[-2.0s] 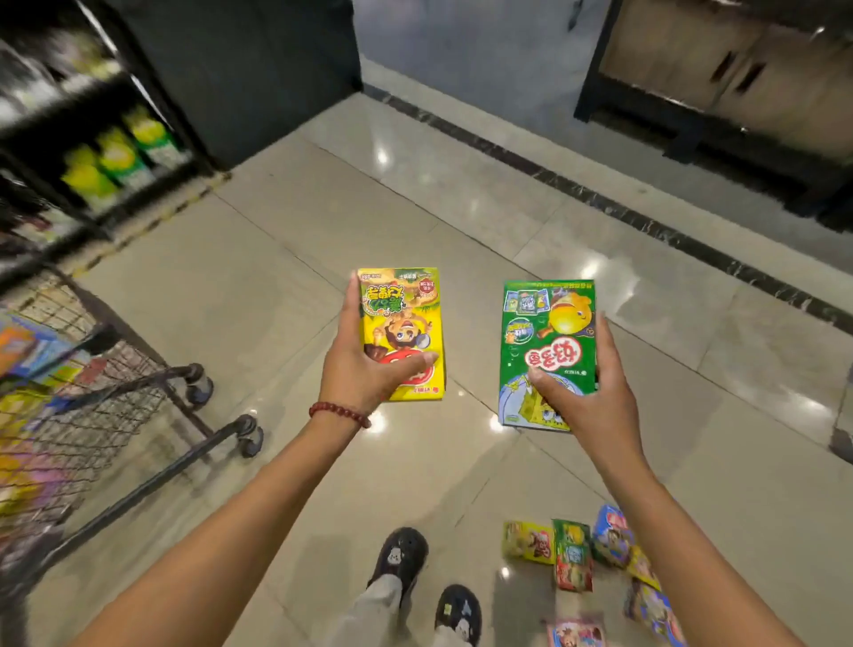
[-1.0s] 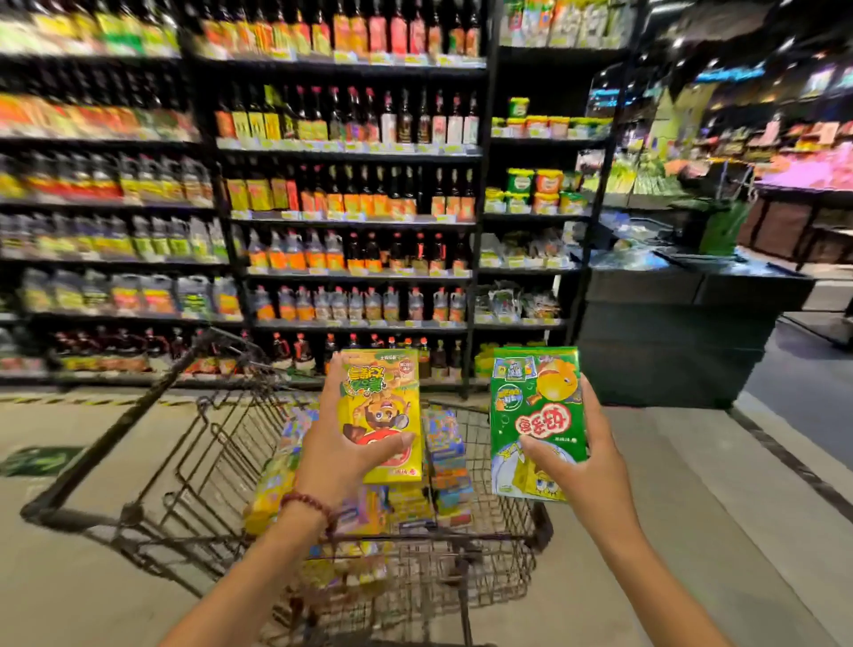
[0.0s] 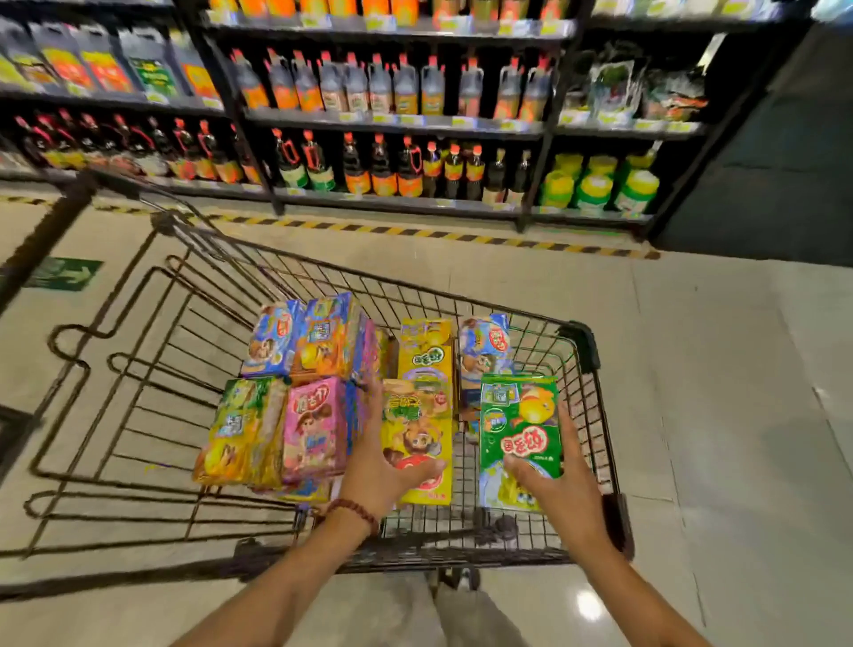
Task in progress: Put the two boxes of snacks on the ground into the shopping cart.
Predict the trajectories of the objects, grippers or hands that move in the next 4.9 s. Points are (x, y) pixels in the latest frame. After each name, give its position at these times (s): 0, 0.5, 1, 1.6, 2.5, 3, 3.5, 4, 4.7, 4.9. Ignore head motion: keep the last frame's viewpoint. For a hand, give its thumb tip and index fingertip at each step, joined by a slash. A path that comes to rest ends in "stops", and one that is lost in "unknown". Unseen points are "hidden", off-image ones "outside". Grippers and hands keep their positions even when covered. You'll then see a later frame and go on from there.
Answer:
yellow chocolate mushroom snack box: (416, 442) (429, 454) (435, 482) (440, 479) (439, 489) stops
green fish cracker box: (520, 443) (489, 454) (480, 467) (484, 477) (487, 499) stops
left hand: (448, 463)/(383, 379) (458, 475)/(409, 410) (457, 496)/(416, 456) (455, 494)/(412, 458) (599, 481)/(623, 424) unknown
right hand: (505, 463)/(550, 401) (484, 476)/(510, 422) (475, 489)/(494, 447) (477, 488)/(510, 458) (671, 482)/(714, 449) unknown

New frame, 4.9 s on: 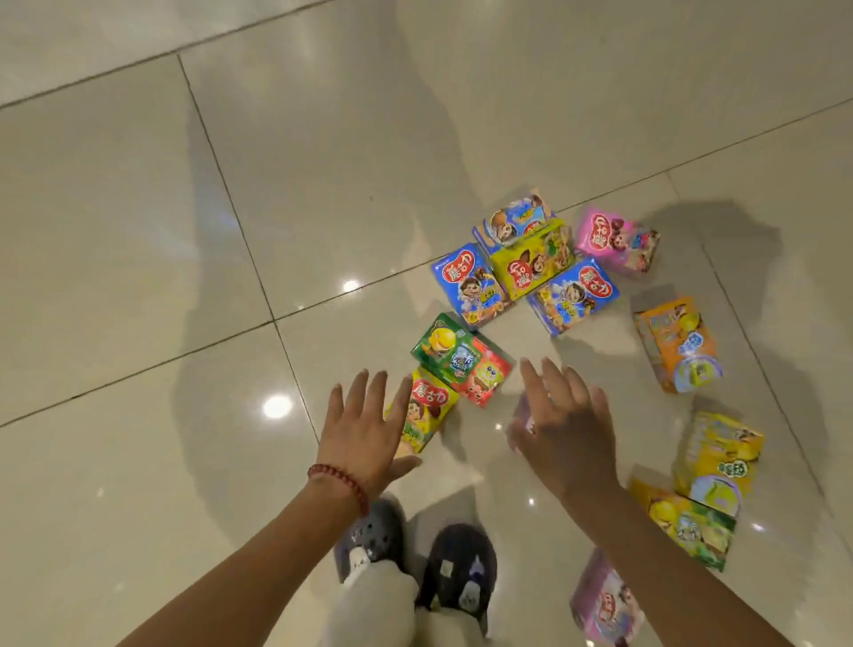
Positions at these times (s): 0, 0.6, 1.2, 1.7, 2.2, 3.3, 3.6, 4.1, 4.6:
yellow chocolate mushroom snack box: (422, 410) (423, 429) (235, 526) hidden hidden hidden hidden hidden hidden
green and red cracker box: (461, 358) (460, 374) (453, 473) hidden hidden hidden hidden hidden hidden
left hand: (423, 446)/(407, 362) (430, 448)/(405, 385) (290, 548)/(149, 434) unknown
right hand: (523, 414)/(529, 366) (452, 392)/(487, 362) (456, 510)/(496, 389) unknown

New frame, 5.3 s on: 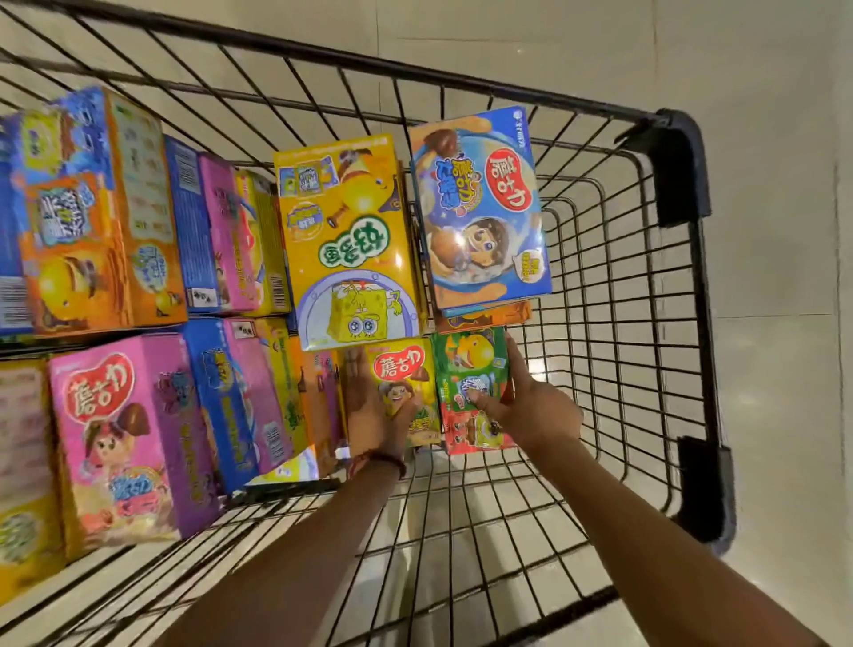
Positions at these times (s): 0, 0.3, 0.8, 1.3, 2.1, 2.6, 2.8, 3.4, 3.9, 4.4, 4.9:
yellow chocolate mushroom snack box: (404, 392) (400, 389) (394, 365) stops
green and red cracker box: (476, 390) (473, 381) (451, 335) stops
left hand: (418, 394)/(354, 346) (414, 393)/(357, 346) outside unknown
right hand: (471, 388)/(512, 330) (481, 388)/(513, 331) outside unknown

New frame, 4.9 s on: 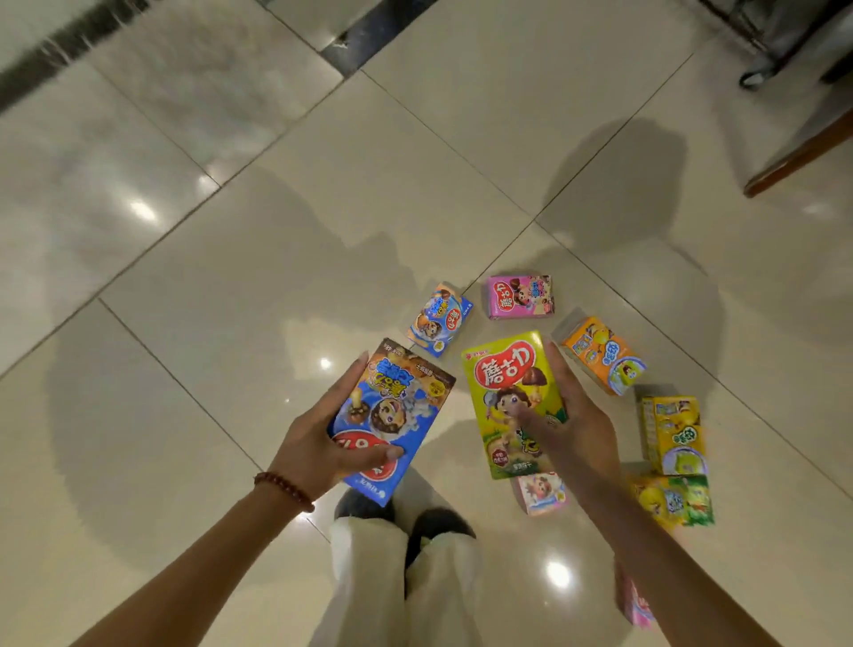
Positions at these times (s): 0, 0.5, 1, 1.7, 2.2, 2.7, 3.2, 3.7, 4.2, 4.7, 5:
blue and brown snack box: (388, 419) outside hidden hidden hidden hidden hidden hidden hidden hidden hidden
yellow-green chocolate mushroom snack box: (516, 404) (526, 468) hidden hidden hidden hidden hidden hidden hidden hidden hidden
left hand: (397, 455)/(366, 361) (102, 595)/outside unknown
right hand: (508, 398)/(545, 338) (491, 462)/(672, 214) unknown

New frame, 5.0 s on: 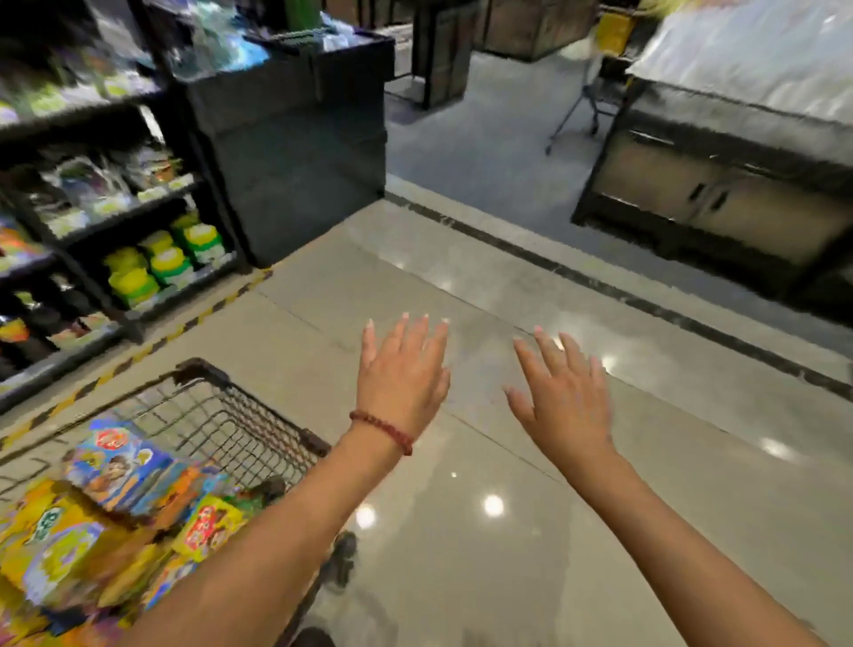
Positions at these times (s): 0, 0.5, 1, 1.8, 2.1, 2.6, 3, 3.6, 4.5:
blue and orange snack box: hidden (780, 628) (780, 628) (780, 628) (780, 628) (782, 635) (793, 640) outside outside
left hand: (445, 371)/(440, 323) outside outside outside outside (784, 646)/(806, 613) outside/(827, 626) outside outside
right hand: (510, 397)/(526, 349) outside outside outside outside outside outside outside outside

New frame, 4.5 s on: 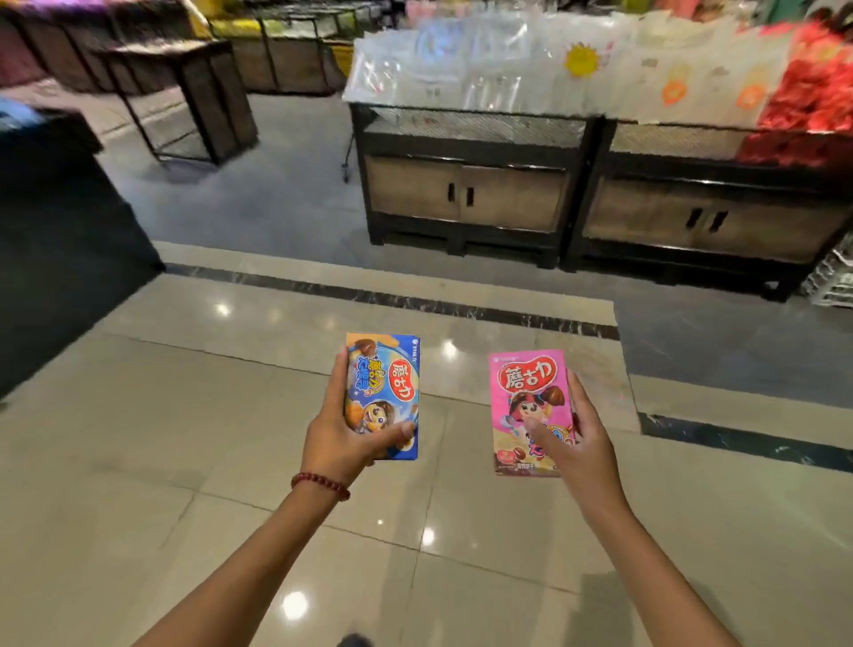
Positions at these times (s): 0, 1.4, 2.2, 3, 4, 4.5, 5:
blue and orange snack box: (381, 396) hidden outside outside outside stops
pink chocolate mushroom snack box: (530, 412) outside outside outside outside stops
right hand: (526, 416)/(559, 368) outside outside outside outside outside outside

